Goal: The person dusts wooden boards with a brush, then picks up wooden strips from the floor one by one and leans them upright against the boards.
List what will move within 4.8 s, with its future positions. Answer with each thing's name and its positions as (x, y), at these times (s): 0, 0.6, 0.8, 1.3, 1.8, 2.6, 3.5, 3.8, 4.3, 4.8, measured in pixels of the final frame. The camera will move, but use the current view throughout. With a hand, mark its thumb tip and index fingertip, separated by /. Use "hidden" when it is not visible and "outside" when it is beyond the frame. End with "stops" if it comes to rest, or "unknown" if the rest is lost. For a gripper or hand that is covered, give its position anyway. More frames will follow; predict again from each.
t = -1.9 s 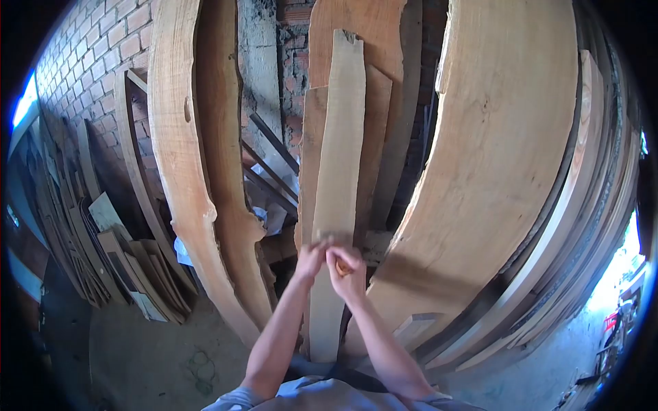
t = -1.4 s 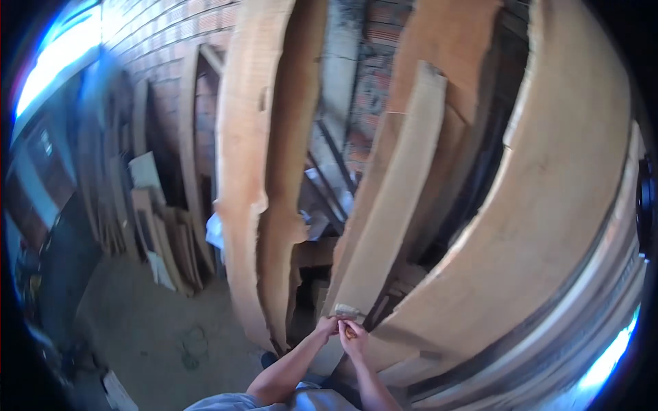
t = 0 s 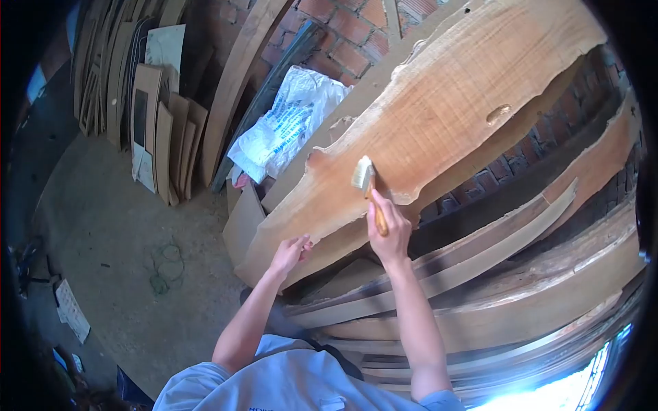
paintbrush with orange handle: (370, 193) (317, 216) (307, 218) (315, 193) (358, 172) (365, 174) (340, 220) (340, 213) (335, 232) (347, 233)
left hand: (307, 235)/(311, 246) (283, 224)/(290, 236) (305, 214)/(318, 228) (316, 191)/(316, 208) (357, 174)/(348, 196) (363, 169)/(365, 186) (340, 219)/(335, 233) (344, 218)/(339, 216) (328, 225)/(324, 230) (337, 236)/(331, 241)
right hand: (363, 212)/(364, 197) (324, 217)/(321, 209) (313, 231)/(308, 220) (317, 272)/(319, 265) (316, 285)/(315, 283) (374, 276)/(366, 273) (339, 227)/(338, 229) (337, 220)/(340, 220) (329, 236)/(325, 237) (344, 242)/(346, 250)

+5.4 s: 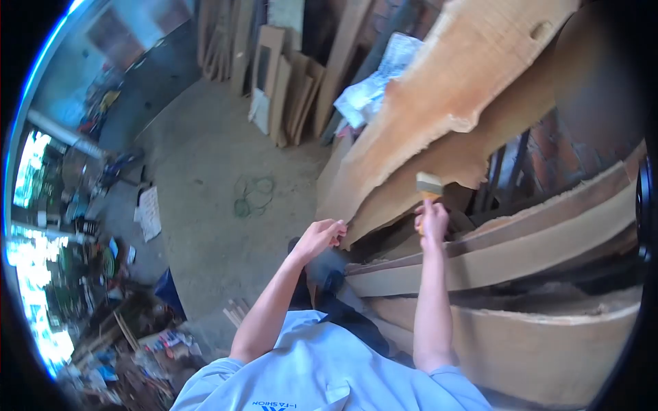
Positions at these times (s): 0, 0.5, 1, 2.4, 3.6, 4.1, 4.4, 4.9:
paintbrush with orange handle: (429, 196) (392, 194) (383, 185) (446, 256) (460, 277) (437, 282) (440, 264) (448, 268)
left hand: (340, 219)/(343, 230) (258, 251)/(268, 257) (269, 211)/(278, 220) (284, 135)/(286, 147) (317, 215)/(318, 226) (287, 217)/(289, 228) (261, 211)/(263, 222) (240, 222)/(243, 233)
right hand: (428, 198)/(427, 210) (393, 193)/(392, 202) (384, 182)/(382, 187) (442, 260)/(435, 262) (461, 280)/(453, 284) (436, 287)/(425, 290) (438, 269)/(429, 270) (446, 272)/(439, 272)

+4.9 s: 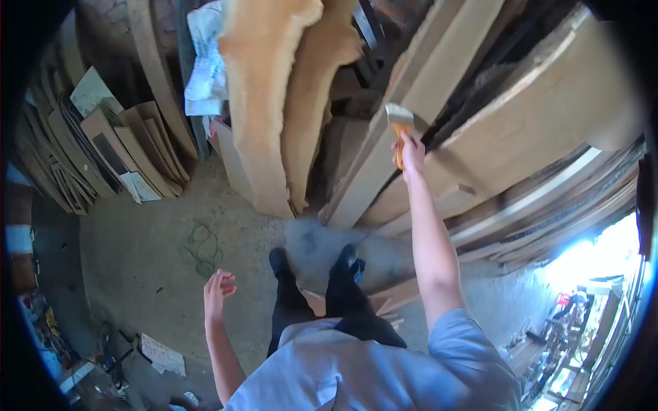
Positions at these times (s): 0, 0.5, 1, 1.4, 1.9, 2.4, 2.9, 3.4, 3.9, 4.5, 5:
paintbrush with orange handle: (400, 127) (398, 165) (392, 160) (390, 181) (386, 172) (383, 179) (402, 167) (400, 155) (398, 159) (396, 161) (392, 182)
left hand: (217, 272)/(229, 277) (342, 252)/(346, 258) (349, 225)/(351, 233) (373, 232)/(372, 238) (370, 276)/(365, 281) (370, 271)/(365, 275) (390, 185)/(391, 185) (370, 202)/(368, 201) (375, 248)/(371, 247) (397, 272)/(394, 271) (409, 260)/(405, 259)
right hand: (402, 131)/(397, 137) (406, 165)/(405, 175) (400, 161)/(400, 172) (400, 186)/(402, 192) (396, 178)/(398, 184) (391, 183)/(394, 189) (409, 173)/(410, 180) (399, 160)/(397, 166) (402, 164)/(402, 171) (401, 162)/(401, 166) (393, 186)/(397, 189)

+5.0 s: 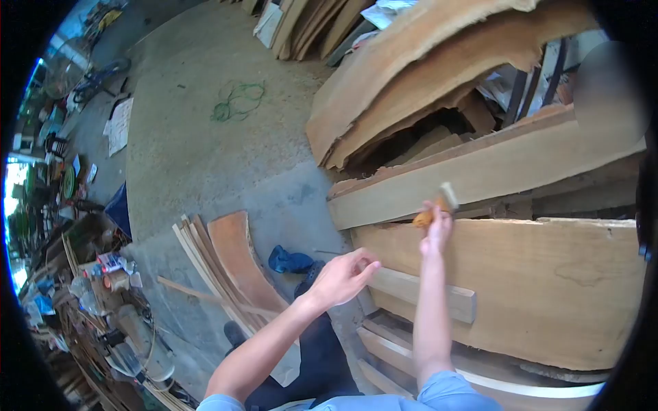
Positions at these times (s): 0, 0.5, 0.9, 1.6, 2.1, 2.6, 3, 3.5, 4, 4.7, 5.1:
paintbrush with orange handle: (437, 209) (376, 218) (244, 263) (239, 256) stops
narrow light-brown wooden strip: hidden (215, 276) (215, 276) (211, 266) (210, 268) (213, 274) (215, 257) (243, 253) (281, 179) (316, 113) (300, 108)
long tan wooden strip: (221, 301) (221, 301) (221, 301) (199, 286) (198, 275) (198, 287) (190, 284) (200, 286) (151, 275) (162, 299) (196, 280)
pale cream wooden strip: (208, 282) (208, 282) (208, 282) (208, 282) (196, 269) (196, 281) (187, 276) (200, 274) (149, 273) (166, 303) (206, 289)
left hand: (377, 266)/(372, 262) (235, 304)/(241, 305) (203, 305)/(208, 309) (199, 281)/(198, 281) (199, 272)/(196, 276) (198, 281)/(200, 283) (192, 278)/(193, 281) (199, 278)/(197, 280) (153, 268)/(155, 273) (168, 300)/(155, 293) (204, 278)/(199, 277)
right hand: (439, 205)/(438, 212) (368, 219)/(365, 218) (236, 269)/(237, 269) (205, 271)/(211, 266) (204, 274)/(209, 270) (206, 276)/(209, 274) (208, 262)/(211, 261) (233, 257)/(236, 258) (271, 182)/(273, 188) (301, 119)/(300, 128) (289, 109)/(291, 113)

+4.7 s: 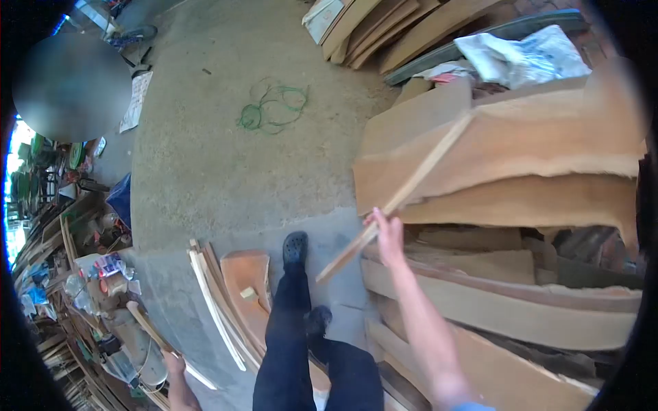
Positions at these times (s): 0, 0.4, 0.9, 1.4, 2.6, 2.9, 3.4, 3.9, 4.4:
narrow light-brown wooden strip: (396, 201) (369, 170) (360, 96) (418, 34) (432, 58) (430, 55) hidden hidden hidden
long tan wooden strip: (170, 351) (202, 314) (217, 299) (217, 299) (217, 299) (217, 299) (217, 299) (217, 299) (214, 275)
pale cream wooden strip: (175, 359) (213, 330) (229, 304) stops
left hand: (177, 355)/(162, 345) (212, 314)/(207, 311) (305, 151)/(302, 134) (375, 48)/(370, 45) (394, 62)/(390, 62) (395, 61)/(391, 60) (338, 94)/(337, 95) (255, 240)/(259, 238) (230, 244)/(233, 241)
right hand: (376, 212)/(370, 223) (351, 168)/(351, 172) (340, 92)/(334, 102) (409, 19)/(413, 29) (415, 44)/(415, 51) (421, 44)/(424, 50) (334, 130)/(332, 135) (234, 244)/(234, 240) (216, 268)/(205, 268)

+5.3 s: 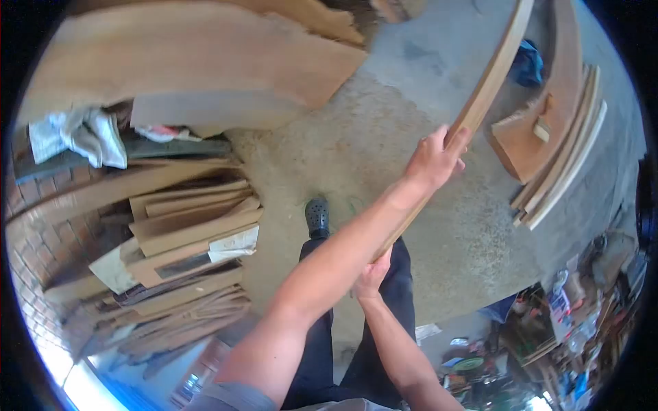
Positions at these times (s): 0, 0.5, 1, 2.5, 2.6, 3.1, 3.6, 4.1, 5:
long tan wooden strip: (463, 128) (276, 183) (147, 169) (180, 154) stops
pale cream wooden strip: (574, 173) (574, 173) (574, 173) (574, 173) (574, 173) (574, 173) (574, 173) (561, 205) (377, 158)
left hand: (462, 130)/(452, 138) (230, 239)/(227, 225) (179, 222)/(184, 216) (212, 180)/(212, 179) (216, 191)/(217, 189) (321, 218)/(323, 214) (508, 212)/(505, 210) (556, 199)/(547, 192) (350, 228)/(340, 228)
right hand: (364, 243)/(378, 234) (261, 246)/(259, 219) (141, 223)/(140, 212) (204, 159)/(202, 147) (230, 163)/(230, 153) (376, 207)/(383, 198) (544, 217)/(548, 223) (540, 215)/(536, 216) (370, 188)/(386, 163)

